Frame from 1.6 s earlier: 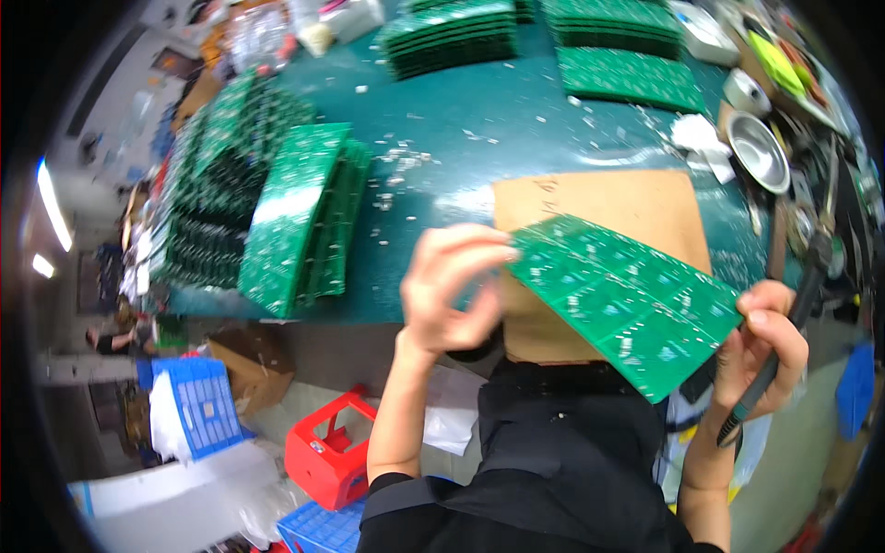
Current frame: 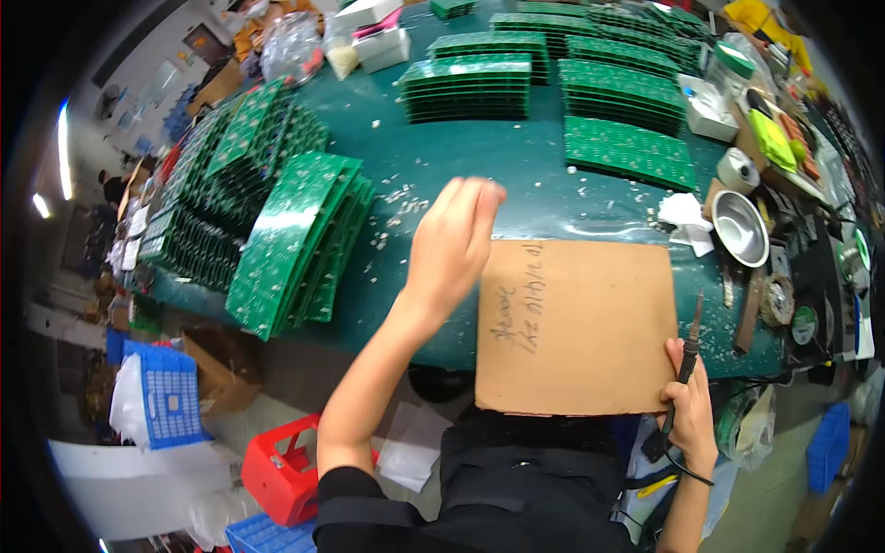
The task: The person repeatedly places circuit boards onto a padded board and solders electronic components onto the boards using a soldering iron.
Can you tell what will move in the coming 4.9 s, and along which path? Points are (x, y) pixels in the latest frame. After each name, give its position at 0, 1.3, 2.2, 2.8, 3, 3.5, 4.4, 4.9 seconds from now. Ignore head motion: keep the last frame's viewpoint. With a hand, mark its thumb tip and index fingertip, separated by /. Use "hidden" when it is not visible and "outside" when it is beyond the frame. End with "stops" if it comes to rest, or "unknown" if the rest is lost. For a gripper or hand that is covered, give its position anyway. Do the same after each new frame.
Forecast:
soldering iron: (686, 366) (806, 322) (738, 332) (763, 306) (691, 276) (674, 310) (556, 336) (579, 339)
cardboard pad with pink foam backing: (578, 326) (664, 390) (579, 327) (593, 264) (595, 331) (579, 326) stops
green circuit board panel: (629, 149) (631, 149) hidden hidden (593, 312) (583, 329) (584, 340) (584, 340)
thin solder wire: hidden (501, 246) hidden hidden (432, 340) (432, 351) (510, 279) (490, 281)
left hand: (488, 191)/(498, 194) (566, 144)/(556, 143) (467, 335)/(461, 311) (455, 325)/(465, 277) (480, 284)/(496, 288) (477, 315)/(495, 317) (492, 282)/(492, 279) (492, 288)/(493, 281)
right hand: (653, 403)/(672, 390) (778, 423)/(779, 375) (717, 312)/(716, 286) (713, 308)/(718, 263) (692, 328)/(676, 311) (679, 353)/(672, 338) (557, 356)/(560, 327) (579, 365)/(582, 334)

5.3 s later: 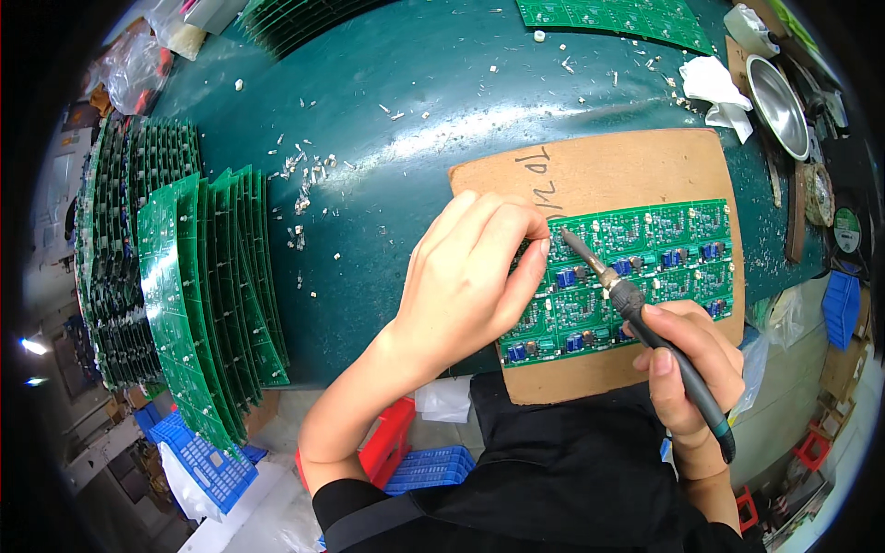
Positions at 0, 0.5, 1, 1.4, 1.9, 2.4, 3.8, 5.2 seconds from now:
soldering iron: (642, 318) (702, 310) (683, 306) (737, 302) (724, 299) (759, 292) (814, 284) (650, 383)
left hand: (531, 242)/(532, 237) (531, 243)/(540, 234) (584, 234)/(595, 221) (601, 222)/(616, 212) (638, 224)/(647, 216) (614, 222)/(623, 208) (678, 213)/(683, 206) (524, 314)/(526, 311)
right hand: (650, 350)/(650, 310) (716, 347)/(716, 305) (695, 339)/(695, 303) (755, 341)/(748, 302) (735, 328)/(732, 296) (777, 330)/(766, 289) (820, 261)/(825, 239) (660, 410)/(664, 382)

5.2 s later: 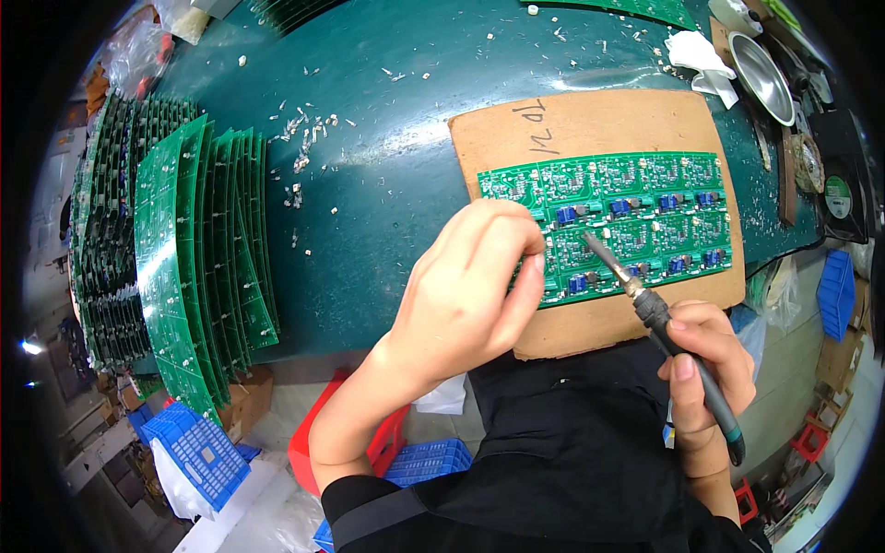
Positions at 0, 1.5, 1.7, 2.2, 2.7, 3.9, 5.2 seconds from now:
soldering iron: (661, 325) (740, 309) (731, 307) (762, 304) (758, 298) (798, 203) (781, 221)
green circuit board panel: (611, 227) (611, 227) (611, 227) (611, 227) (611, 227) (611, 227) (159, 242)
left hand: (527, 255)/(529, 248) (618, 235)/(635, 221) (642, 236)/(654, 223) (640, 225)/(650, 217) (681, 226)/(690, 215) (333, 432)/(342, 514) (201, 301)/(151, 279)
right hand: (674, 355)/(675, 322) (751, 337)/(752, 311) (740, 331)/(742, 307) (775, 338)/(771, 309) (771, 320)/(765, 296) (804, 237)/(800, 208) (764, 243)/(756, 222)

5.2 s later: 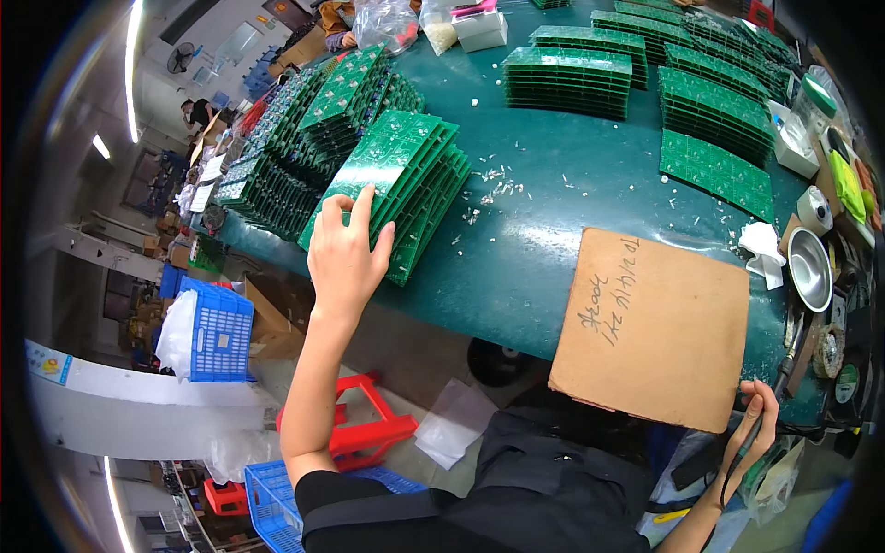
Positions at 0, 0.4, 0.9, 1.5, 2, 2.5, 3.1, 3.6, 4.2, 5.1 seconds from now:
soldering iron: (779, 384) (777, 375) (772, 384) (778, 426) (831, 412) (848, 400) (793, 349) (792, 347) (741, 312) (643, 346)
cardboard pad with pink foam backing: (654, 328) (658, 329) (658, 330) (671, 364) (716, 383) (735, 307) (651, 329) (650, 305) (644, 322) (641, 302)
green circuit board panel: (376, 173) (382, 171) (380, 192) stops
green circuit board panel: (719, 173) (719, 173) (719, 173) (716, 174) (720, 173) (613, 186) hidden hidden (647, 324) (644, 311)
thin solder wire: hidden hidden hidden (528, 320) (582, 261) (557, 304) hidden hidden hidden hidden
left hand: (384, 225)/(368, 187) (383, 226)/(367, 181) (419, 216)/(432, 182) (663, 155)/(648, 156) (668, 163)/(656, 170) (609, 212)/(606, 216) (560, 326)/(570, 297) (554, 298)/(557, 258) (545, 281)/(571, 286) (569, 261)/(568, 253)
right hand: (758, 398)/(759, 382) (752, 401)/(750, 389) (751, 402)/(746, 394) (722, 453)/(745, 462) (811, 439)/(812, 439) (841, 371)/(844, 390) (773, 326)/(783, 335) (769, 320)/(787, 328) (731, 356)/(734, 356) (640, 375)/(650, 343)

